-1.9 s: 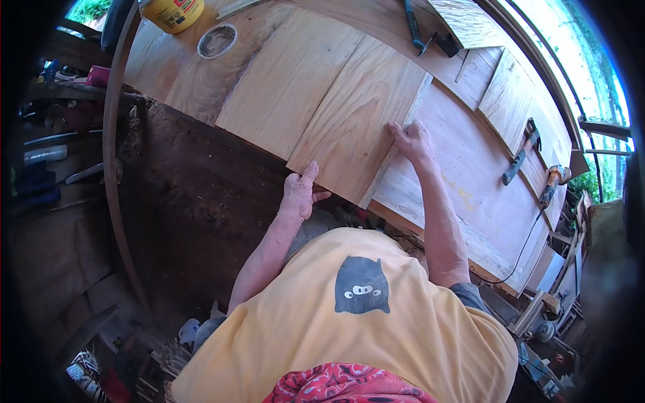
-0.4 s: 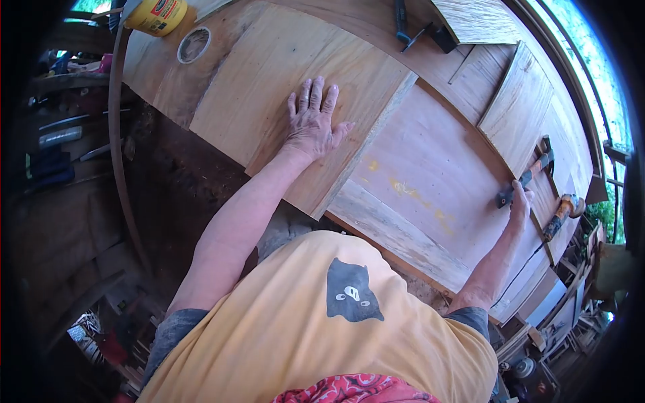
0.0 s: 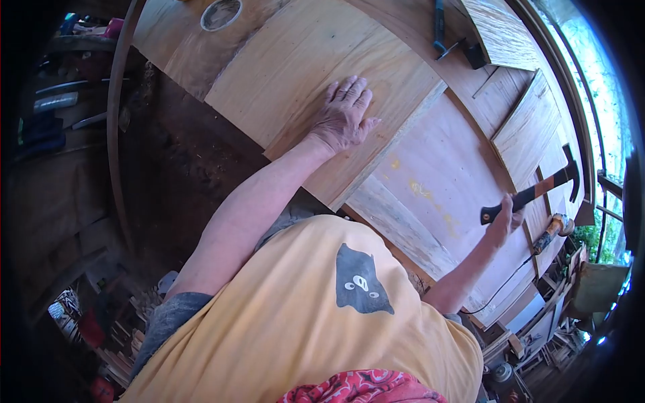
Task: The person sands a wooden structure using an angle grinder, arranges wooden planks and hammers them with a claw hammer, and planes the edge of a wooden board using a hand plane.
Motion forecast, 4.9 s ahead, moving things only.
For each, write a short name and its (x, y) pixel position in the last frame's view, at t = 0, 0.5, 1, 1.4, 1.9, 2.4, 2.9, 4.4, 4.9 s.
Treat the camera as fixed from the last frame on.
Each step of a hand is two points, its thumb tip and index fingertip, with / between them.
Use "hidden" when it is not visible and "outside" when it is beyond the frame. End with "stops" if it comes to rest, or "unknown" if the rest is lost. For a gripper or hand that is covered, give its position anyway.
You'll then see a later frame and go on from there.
wide wooden board with swirling grain: (353, 126) (337, 126) (345, 126) (356, 121) (362, 123) (351, 121) (348, 130) (362, 113) (373, 110)
claw hammer with black and orange handle: (537, 189) (402, 85) (396, 91) (439, 164) (437, 155) (333, 200) (291, 202) (419, 198) (442, 160)
left hand: (375, 120)/(367, 90) (364, 115)/(361, 109) (364, 115)/(364, 96) (384, 110)/(380, 71) (386, 109)/(381, 68) (390, 111)/(402, 73) (389, 111)/(401, 76) (393, 98)/(398, 59) (388, 99)/(398, 59)
right hand: (508, 195)/(512, 193) (400, 86)/(407, 96) (394, 85)/(405, 90) (439, 154)/(435, 163) (429, 148)/(428, 153) (319, 205)/(330, 206) (283, 202)/(291, 206) (426, 184)/(419, 182) (444, 145)/(439, 143)

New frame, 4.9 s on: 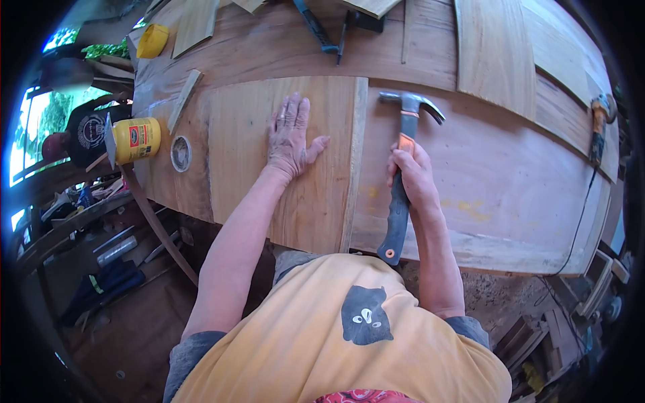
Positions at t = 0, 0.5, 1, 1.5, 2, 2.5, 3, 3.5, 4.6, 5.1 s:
wide wooden board with swirling grain: (317, 161) (317, 148) (319, 157) (293, 173) (306, 176) (309, 184) (313, 174) (320, 162) (317, 185) (283, 228)
claw hammer with black and orange handle: (404, 163) (418, 161) (417, 157) (353, 106) (459, 144) (472, 185) (475, 199) stops
left hand: (325, 139)/(304, 100) (320, 144)/(302, 99) (322, 140)/(301, 100) (325, 147)/(304, 126) (325, 149)/(302, 127) (329, 146)/(304, 123) (336, 145)/(313, 119) (338, 145)/(314, 117) (334, 141)/(311, 123) (298, 252)/(294, 246)
right hand: (393, 149)/(390, 148) (408, 151)/(404, 152) (400, 147)/(402, 152) (306, 122)/(319, 115) (417, 156)/(428, 156) (430, 212)/(440, 203) (367, 223)/(377, 221) (377, 202)/(383, 201) (374, 204)/(378, 203) (417, 233)/(423, 227)

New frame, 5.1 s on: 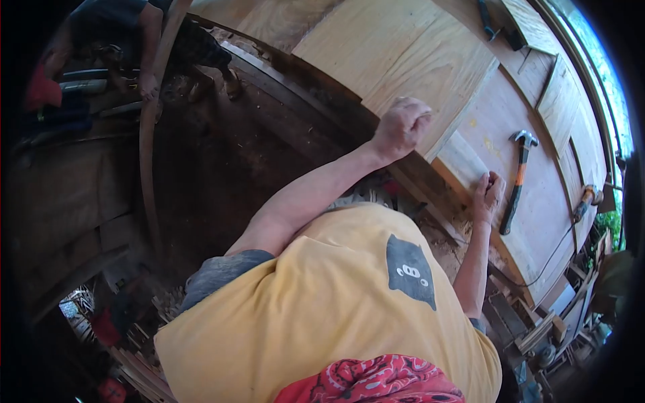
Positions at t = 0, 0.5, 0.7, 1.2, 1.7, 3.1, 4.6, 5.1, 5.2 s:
wide wooden board with swirling grain: (438, 86) (425, 102) (430, 97) (455, 83) (391, 56) (410, 26) (395, 19) (503, 120) (507, 146)
dark wooden hand plane: (514, 38) (514, 38) (514, 38) (514, 38) (514, 38) (514, 38) (512, 160) (522, 228) (511, 245)
pale wooden plank: (529, 22) (529, 22) (529, 22) (529, 22) (529, 22) (528, 6) (546, 34) stops
left hand: (427, 118)/(426, 111) (396, 127)/(398, 135) (399, 120)/(402, 129) (412, 113)/(411, 117) (316, 57)/(300, 44) (403, 25)/(398, 11) (424, 37)/(429, 32) (495, 146)/(506, 150) (496, 168)/(505, 172)
right hand: (487, 175)/(490, 174) (482, 173)/(489, 175) (483, 175)/(489, 176) (485, 178)/(491, 177) (488, 168)/(493, 169) (526, 23)/(525, 24) (518, 180)/(502, 160) (523, 248)/(515, 225) (512, 265)/(507, 244)

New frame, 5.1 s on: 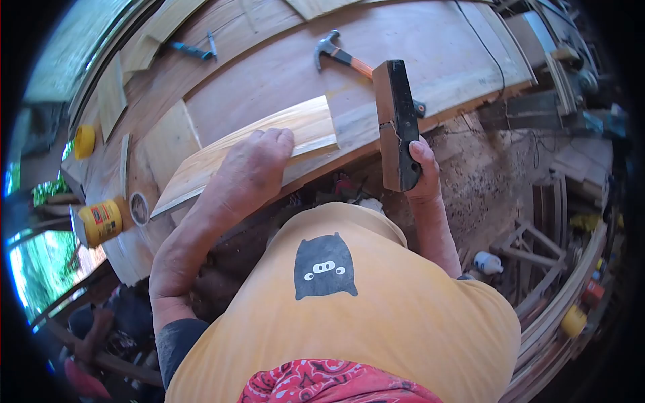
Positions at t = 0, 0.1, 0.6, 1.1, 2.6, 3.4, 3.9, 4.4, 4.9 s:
wide wooden board with swirling grain: (247, 149) (273, 151) (302, 166) (315, 173) (314, 175) (329, 171) (318, 182) (316, 183) (312, 185)
dark wooden hand plane: (397, 126) (413, 146) (379, 230) (379, 238) (368, 218) (377, 214) (368, 218) (360, 223) (353, 240)
left hand: (275, 161)/(283, 146) (298, 166)/(308, 154) (329, 192)/(351, 179) (321, 199)/(361, 181) (306, 206)/(354, 197) (320, 194)/(364, 188) (305, 212)/(352, 202) (301, 215)/(348, 205) (298, 219)/(347, 206)
right hand: (416, 143)/(391, 134) (432, 163)/(409, 152) (392, 243)/(377, 223) (395, 244)/(371, 231) (381, 217)/(353, 208) (383, 224)/(361, 213) (376, 228)/(354, 222) (370, 225)/(346, 219) (364, 245)/(349, 223)

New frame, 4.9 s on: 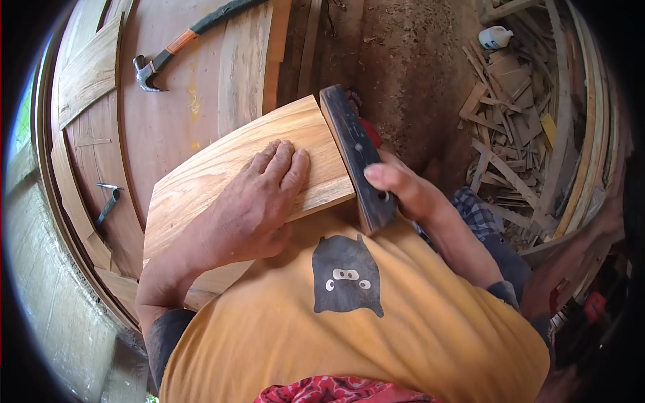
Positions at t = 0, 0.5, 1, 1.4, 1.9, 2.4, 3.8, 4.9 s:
wide wooden board with swirling grain: (247, 181) (249, 189) (250, 195) (253, 192) (253, 179) (244, 168) (232, 175) (228, 181)
dark wooden hand plane: (358, 159) (367, 176) (372, 197) (365, 181) (343, 133) (329, 118) (339, 153) (331, 137)
left hand: (280, 218)/(300, 151) (281, 219)/(304, 154) (283, 218)/(305, 157) (286, 213)/(302, 156) (282, 210)/(300, 149) (271, 198)/(290, 133) (250, 199)/(279, 138) (253, 217)/(285, 151)
right hand: (366, 161)/(334, 151) (378, 185)/(349, 183) (382, 206)/(366, 214) (378, 191)/(358, 200) (351, 141)/(326, 149) (336, 121)/(316, 131) (355, 159)/(339, 179) (331, 124)/(309, 142)

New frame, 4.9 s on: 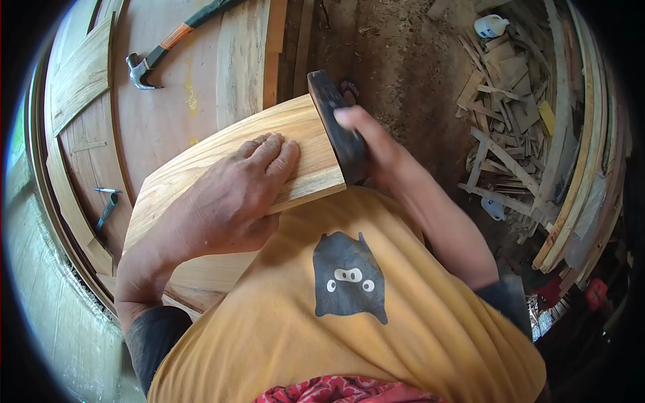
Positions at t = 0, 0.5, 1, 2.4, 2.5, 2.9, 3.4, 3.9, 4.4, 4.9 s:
wide wooden board with swirling grain: (234, 176) (236, 176) (231, 144) (249, 209) (249, 209) (250, 210) (245, 208) (243, 209) (253, 188) (225, 135)
dark wooden hand plane: (338, 127) (327, 106) (369, 132) (390, 218) (375, 191) (376, 190) (340, 134) (335, 117) (368, 121) (328, 149)
left hand: (262, 213)/(293, 142) (271, 207)/(290, 143) (297, 179)/(287, 128) (287, 224)/(293, 178) (289, 225)/(295, 179) (290, 224)/(292, 181) (289, 224)/(292, 180) (291, 222)/(291, 178) (304, 194)/(310, 159) (241, 88)/(217, 68)
right hand: (338, 114)/(314, 133) (329, 99)/(312, 117) (379, 118)/(366, 134) (405, 224)/(378, 223) (388, 196)/(366, 204) (391, 192)/(373, 206) (342, 125)/(323, 140) (335, 108)/(315, 124) (381, 125)/(365, 136) (338, 185)/(364, 158)

